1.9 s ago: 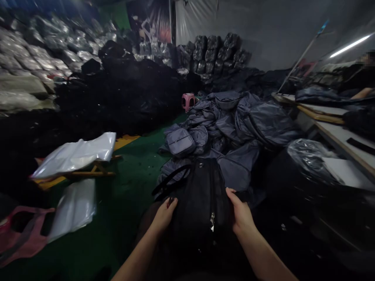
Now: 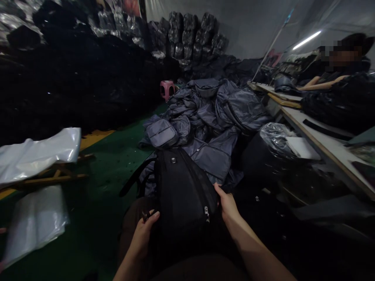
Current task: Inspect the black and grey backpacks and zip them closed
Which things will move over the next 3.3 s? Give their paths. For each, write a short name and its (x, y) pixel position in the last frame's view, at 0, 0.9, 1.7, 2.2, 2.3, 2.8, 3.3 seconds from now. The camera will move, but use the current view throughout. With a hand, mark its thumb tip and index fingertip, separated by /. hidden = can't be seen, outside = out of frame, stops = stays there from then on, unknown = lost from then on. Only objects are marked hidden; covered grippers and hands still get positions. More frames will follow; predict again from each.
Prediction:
black backpack: (185, 197) (180, 195) (165, 191) (158, 195) (157, 195) (153, 198) (149, 214)
right hand: (215, 185)/(214, 188) (211, 189)/(198, 196) (185, 176)/(184, 176) (187, 167)/(189, 165) (188, 164)/(189, 163) (184, 186)/(185, 188) (176, 175)/(175, 179)

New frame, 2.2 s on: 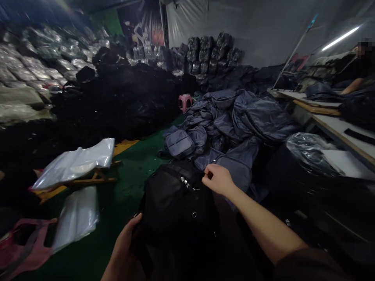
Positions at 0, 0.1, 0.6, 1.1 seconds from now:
black backpack: (178, 205) (177, 204) (173, 207) (169, 223)
left hand: (144, 215)/(147, 210) (140, 218)/(143, 214) (141, 219)/(142, 215) (129, 206)/(134, 212)
right hand: (205, 179)/(207, 178) (206, 176)/(207, 175) (202, 198)/(203, 200) (194, 186)/(193, 190)

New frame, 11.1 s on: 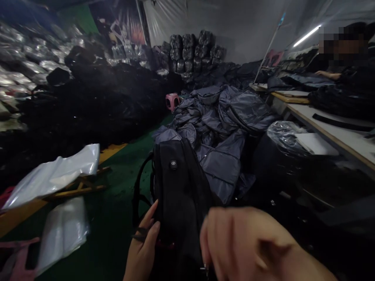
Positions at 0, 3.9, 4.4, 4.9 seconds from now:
black backpack: (179, 205) (162, 211) (164, 215) (166, 220)
small thread snips: (142, 233) (129, 237) (131, 236) (133, 235)
left hand: (158, 221)/(155, 204) (134, 227)/(142, 214) unknown

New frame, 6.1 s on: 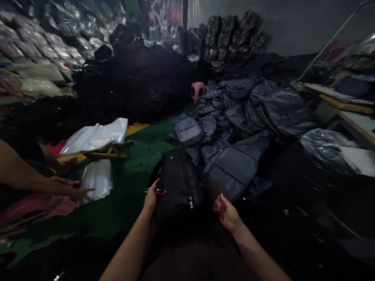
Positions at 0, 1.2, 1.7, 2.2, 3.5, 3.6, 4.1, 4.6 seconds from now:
black backpack: (178, 187) (177, 186) (181, 182) (186, 182) (196, 180) stops
small thread snips: (154, 191) (153, 190) (146, 205) hidden (219, 200) (218, 200) (219, 201) (231, 191)
left hand: (155, 185)/(160, 178) (156, 183)/(160, 177) (152, 196)/(162, 185) (210, 211)/(217, 187) (213, 203)/(212, 201) stops
right hand: (221, 194)/(219, 200) (213, 189)/(213, 194) unknown

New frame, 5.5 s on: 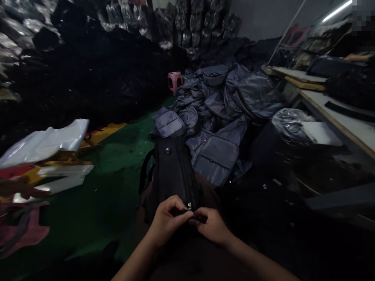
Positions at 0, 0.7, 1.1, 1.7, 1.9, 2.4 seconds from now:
black backpack: (174, 180) (174, 183) (171, 184) (183, 186) (182, 186) (179, 184)
small thread snips: (199, 218) (206, 221) (203, 213) (222, 203) stops
left hand: (191, 213)/(183, 213) (197, 233)/(198, 232) (199, 242)/(201, 241) (137, 190)/(141, 188) (142, 190)/(146, 188) (167, 189)/(167, 190)
right hand: (192, 224)/(193, 223) (199, 228)/(203, 231) (196, 214)/(196, 225) (216, 204)/(220, 211) stops

